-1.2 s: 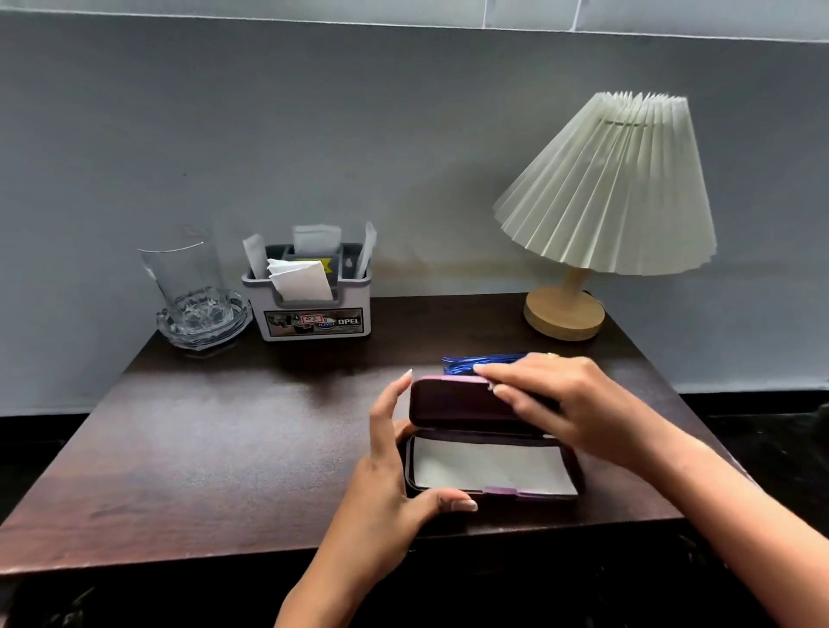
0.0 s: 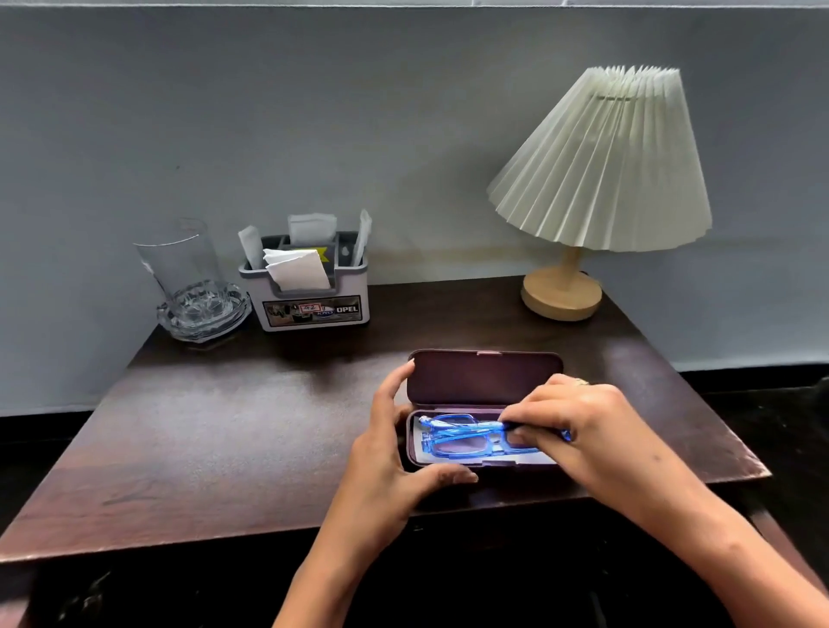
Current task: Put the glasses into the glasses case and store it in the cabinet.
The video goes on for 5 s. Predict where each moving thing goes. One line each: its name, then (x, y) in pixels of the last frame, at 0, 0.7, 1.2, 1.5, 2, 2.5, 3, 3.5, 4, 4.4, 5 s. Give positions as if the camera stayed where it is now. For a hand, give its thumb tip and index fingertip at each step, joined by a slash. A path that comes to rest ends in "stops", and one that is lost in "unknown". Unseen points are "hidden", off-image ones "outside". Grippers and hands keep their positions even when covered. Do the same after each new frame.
purple glasses case: (483, 412) (493, 414) (489, 427) (482, 418) (470, 416) (465, 413) (462, 456) outside (496, 598) (491, 553) (486, 505)
left hand: (479, 484)/(424, 359) (483, 478)/(424, 354) (473, 475)/(435, 375) (467, 460)/(422, 399) (443, 420)/(411, 388) (429, 403)/(391, 375) (433, 392)/(418, 370) outside (490, 533)/(499, 499) (476, 491)/(479, 460) outside
right hand: (508, 438)/(495, 432) (556, 333)/(541, 309) (559, 411)/(526, 388) (530, 431)/(517, 383) (497, 412)/(486, 382) (502, 399)/(489, 384) (479, 458)/(464, 424) outside/(497, 610) (492, 477)/(486, 473) (492, 467)/(485, 458) outside

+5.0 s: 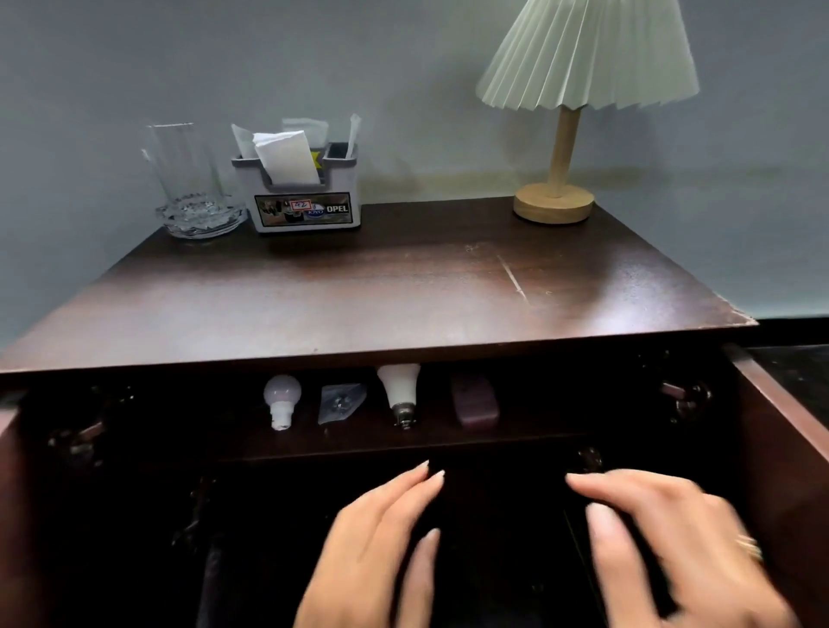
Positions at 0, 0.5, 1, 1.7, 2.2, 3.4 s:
dark wooden cabinet door: (13, 524) (13, 524) (13, 524) (196, 539) (261, 462) (281, 430)
dark wooden cabinet door: (784, 473) (784, 473) (784, 473) (672, 610) (605, 540) (557, 439)
left hand: (438, 524)/(459, 469) outside/(444, 602) outside outside (282, 620)/(272, 562) (371, 432)/(357, 360)
right hand: (597, 493)/(552, 476) outside/(702, 620) outside outside outside (406, 412)/(403, 344)

